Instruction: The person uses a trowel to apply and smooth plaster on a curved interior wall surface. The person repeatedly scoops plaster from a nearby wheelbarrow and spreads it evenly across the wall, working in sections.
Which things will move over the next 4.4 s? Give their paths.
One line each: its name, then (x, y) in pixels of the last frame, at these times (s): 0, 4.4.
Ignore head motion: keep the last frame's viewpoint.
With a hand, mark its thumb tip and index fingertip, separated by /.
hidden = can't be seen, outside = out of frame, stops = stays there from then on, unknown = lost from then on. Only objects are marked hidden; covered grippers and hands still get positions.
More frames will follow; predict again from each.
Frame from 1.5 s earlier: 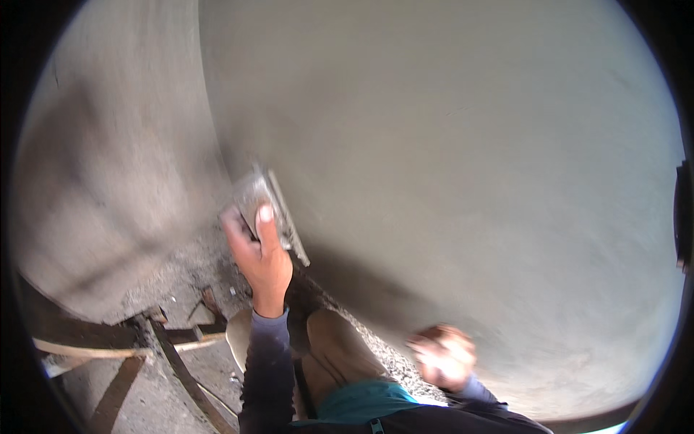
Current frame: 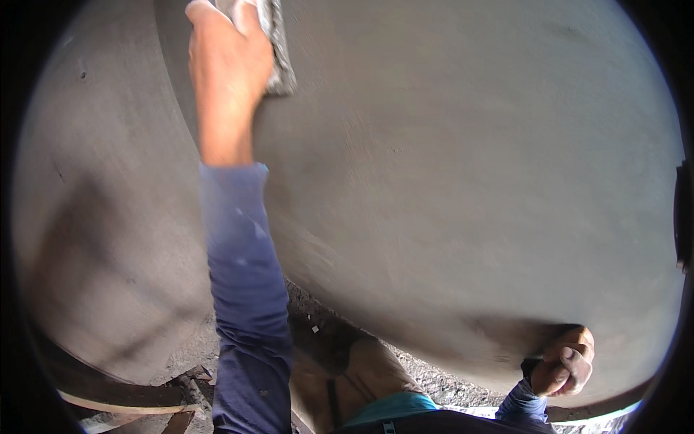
wooden plastering trowel: (266, 33) (351, 285)
left hand: (281, 42)/(254, 45) (355, 286)/(329, 272)
right hand: (563, 363)/(570, 347) (618, 366)/(636, 340)

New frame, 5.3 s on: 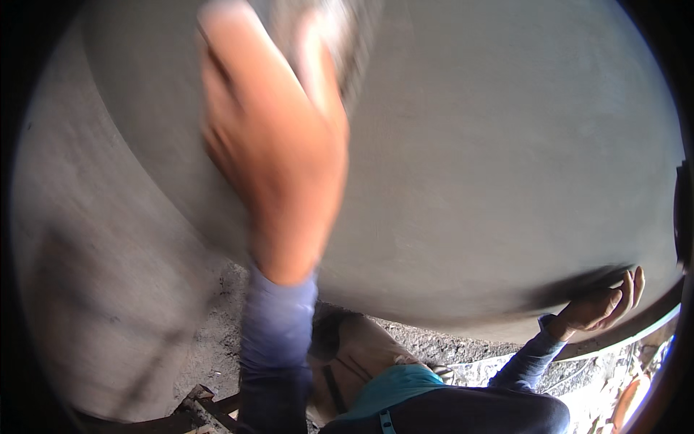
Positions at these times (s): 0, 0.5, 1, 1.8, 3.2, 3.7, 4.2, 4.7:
wooden plastering trowel: (323, 33) (349, 61) (413, 257) (314, 128) (440, 287) (434, 282) (452, 298) (463, 302)
left hand: (313, 31)/(255, 19) (345, 96)/(282, 64) (414, 271)/(390, 260) (325, 121)/(269, 112) (435, 288)/(423, 284) (433, 289)/(423, 284) (446, 299)/(445, 299) (453, 302)/(457, 302)

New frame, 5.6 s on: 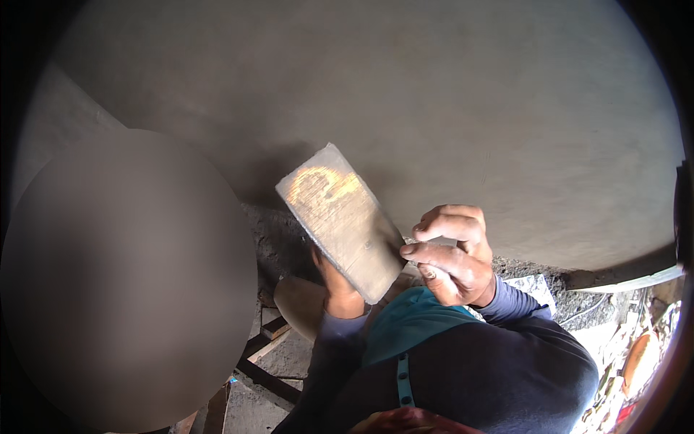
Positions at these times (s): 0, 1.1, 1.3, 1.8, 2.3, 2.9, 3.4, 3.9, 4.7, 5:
wooden plastering trowel: (342, 222) (373, 249) (390, 268) (563, 273) (571, 279) (571, 268) (559, 262) (541, 216) (494, 159) (514, 155)
left hand: (326, 231)/(337, 211) (347, 261)/(364, 223) (363, 276)/(388, 236) (476, 218)/(477, 184) (482, 187)/(482, 147) (468, 211)/(480, 186) unknown
right hand: (420, 262)/(409, 251) (414, 231)/(385, 244) (419, 252)/(392, 252) (559, 263)/(539, 268) (568, 276)/(548, 275) (571, 258)/(550, 253) (571, 251)/(558, 218) (522, 234)/(561, 211) (497, 194)/(525, 178) (503, 187)/(541, 175)

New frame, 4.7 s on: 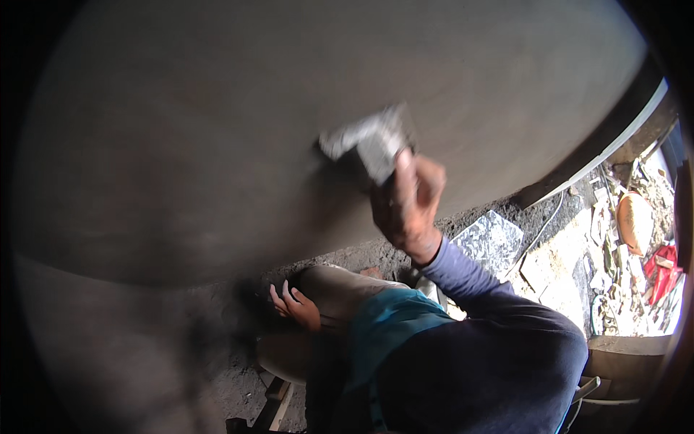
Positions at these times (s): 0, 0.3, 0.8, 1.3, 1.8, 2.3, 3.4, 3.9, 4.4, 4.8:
wooden plastering trowel: (371, 143) (392, 128) (387, 174) (374, 125) (351, 178) (399, 157) (390, 152) (372, 196) (376, 182) (386, 179)
left hand: (295, 286)/(287, 279) (295, 287)/(293, 279) (296, 284)/(296, 278) (297, 286)/(297, 279) (297, 284)/(298, 278) (300, 280)/(301, 274) (300, 285)/(301, 280) stops
right hand: (394, 173)/(409, 148) (398, 163)/(426, 136) (402, 187)/(409, 166) (382, 162)/(410, 128) (370, 196)/(355, 179) (409, 176)/(422, 157) (400, 182)/(393, 161) (384, 210)/(351, 211) (387, 200)/(353, 199) (394, 202)/(368, 200)

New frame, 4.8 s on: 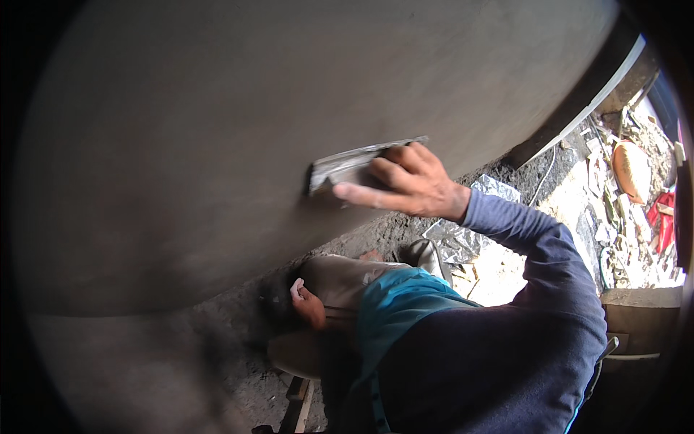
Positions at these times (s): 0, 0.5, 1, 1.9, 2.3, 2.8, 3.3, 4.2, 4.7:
wooden plastering trowel: (356, 167) (358, 23) (458, 33) (464, 101) (462, 112) (444, 100) (394, 149) (283, 239) (309, 283)
left hand: (300, 287)/(300, 280) (300, 288)/(300, 282) (295, 288)/(297, 281) (293, 293)/(294, 285) (292, 290)/(293, 284) (295, 284)/(298, 277) (298, 285)/(300, 279) (296, 282)/(295, 276) (270, 296)/(269, 271)
right hand: (371, 189)/(338, 194) (407, 54)/(404, 16) (471, 66)/(495, 31) (452, 126)/(493, 100) (450, 132)/(492, 109) (437, 120)/(475, 106) (408, 156)/(423, 141) (299, 260)/(281, 254) (305, 263)/(287, 273)

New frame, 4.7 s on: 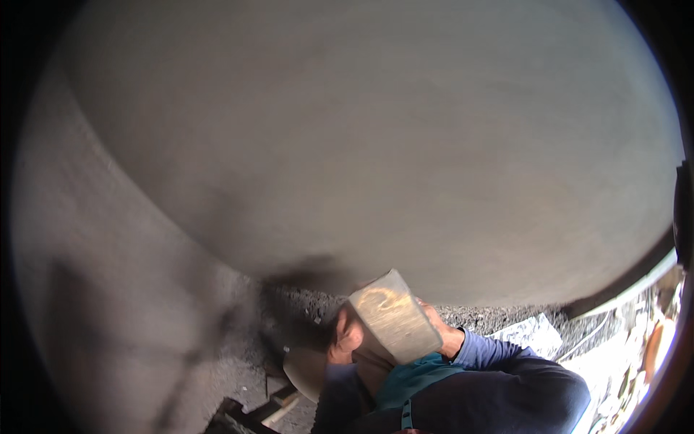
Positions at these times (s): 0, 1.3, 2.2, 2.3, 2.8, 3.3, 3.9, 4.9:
wooden plastering trowel: (395, 317) (284, 278) (297, 269) (326, 282) (321, 286) (228, 237) (258, 270) (200, 229)
left hand: (356, 309)/(365, 292) (279, 276)/(273, 274) (299, 272)/(285, 271) (325, 282)/(313, 282) (322, 287)/(310, 289) (226, 235)/(219, 237) (257, 265)/(249, 267) (206, 231)/(198, 233)
right hand: (403, 301)/(383, 300) (554, 223)/(555, 191) (578, 221)/(569, 192) (579, 220)/(572, 190) (582, 220)/(579, 190) (589, 227)/(583, 195) (599, 233)/(595, 195) (600, 201)/(612, 195)

